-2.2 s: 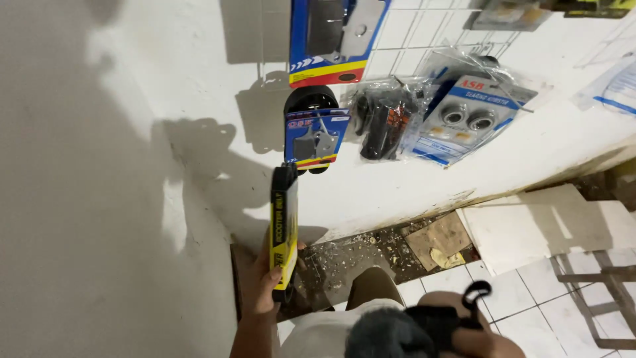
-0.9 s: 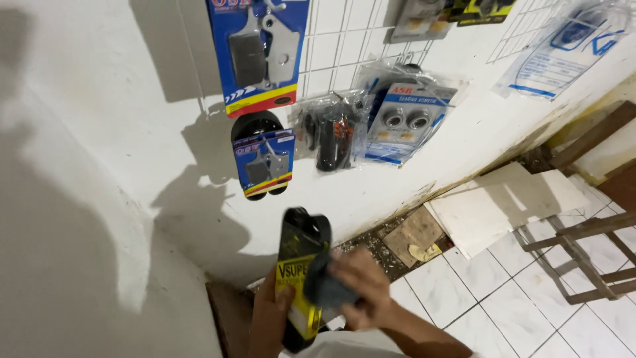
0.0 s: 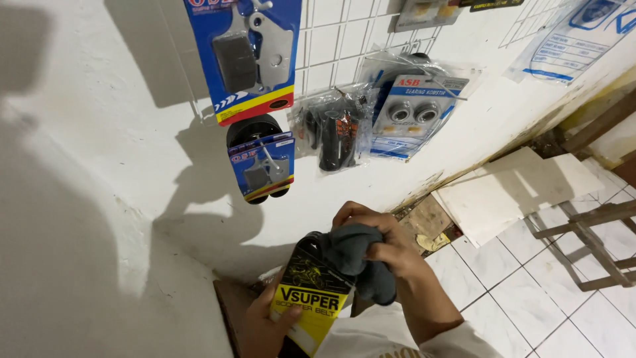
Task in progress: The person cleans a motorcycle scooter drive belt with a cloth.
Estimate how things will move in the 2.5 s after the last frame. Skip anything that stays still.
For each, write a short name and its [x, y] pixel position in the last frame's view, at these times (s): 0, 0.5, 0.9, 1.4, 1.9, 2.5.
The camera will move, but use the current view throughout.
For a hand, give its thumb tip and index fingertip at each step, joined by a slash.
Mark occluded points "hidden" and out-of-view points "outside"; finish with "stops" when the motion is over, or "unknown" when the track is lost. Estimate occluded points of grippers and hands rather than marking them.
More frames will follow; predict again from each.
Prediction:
scooter drive belt in yellow and black sleeve: [311, 296] [306, 297] [313, 315] [313, 320] [255, 308] [283, 318]
dark grey cloth: [358, 257] [352, 248] [325, 246] [296, 225] [277, 241] [309, 279]
left hand: [298, 305]/[287, 272] [287, 304]/[276, 271] [293, 310]/[290, 278] [287, 313]/[290, 285] outside/[274, 353] [264, 325]/[283, 302]
right hand: [371, 255]/[339, 235] [378, 240]/[344, 216] [331, 237]/[293, 229] [301, 208]/[281, 191] [289, 261]/[295, 238] [304, 270]/[317, 249]

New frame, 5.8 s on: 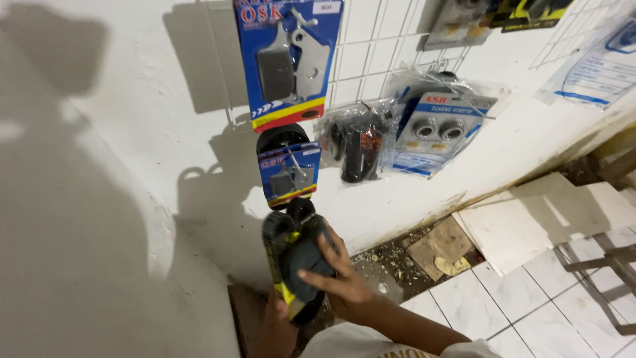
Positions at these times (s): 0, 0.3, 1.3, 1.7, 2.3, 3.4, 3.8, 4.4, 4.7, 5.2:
scooter drive belt in yellow and black sleeve: hidden hidden [300, 268] [314, 268] [330, 263] [316, 254] [310, 271] [290, 252] [297, 271] [295, 266]
dark grey cloth: [309, 261] [302, 252] [359, 241] [336, 299] [342, 302] [337, 282] [344, 245] [308, 285] [323, 241] [323, 262]
right hand: [312, 276]/[300, 269] [314, 265]/[299, 255] [365, 246]/[362, 216] [322, 326]/[324, 306] [332, 326]/[331, 311] [322, 310]/[323, 291] [324, 277]/[340, 253] [311, 312]/[297, 300] [304, 279]/[308, 255] [315, 292]/[303, 274]

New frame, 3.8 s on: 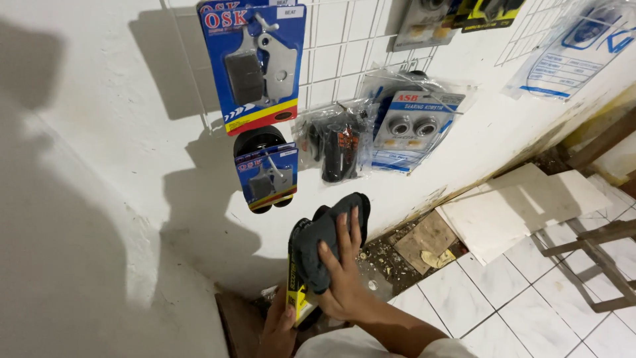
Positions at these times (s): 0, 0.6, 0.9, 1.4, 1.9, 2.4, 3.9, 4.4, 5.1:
scooter drive belt in yellow and black sleeve: [298, 271] [277, 252] [284, 270] [282, 265] [289, 264] [303, 261] [297, 253] [308, 244] [328, 274]
dark grey cloth: [326, 239] [294, 282] [305, 236] [307, 258] [312, 298] [327, 292] [315, 287] [331, 270] [365, 255]
left hand: [286, 305]/[288, 286] [270, 298]/[278, 278] [278, 299]/[290, 277] [275, 303]/[287, 282] [271, 306]/[287, 290] [288, 305]/[304, 287] [286, 301]/[298, 275] [293, 305]/[304, 284] [316, 307]/[328, 280]
right hand: [309, 272]/[321, 245] [298, 309]/[283, 297] [288, 276]/[290, 251] [301, 288]/[286, 269] [309, 327]/[296, 314] [326, 320]/[313, 305] [315, 320]/[300, 307] [325, 302]/[312, 279] [354, 287]/[350, 261]

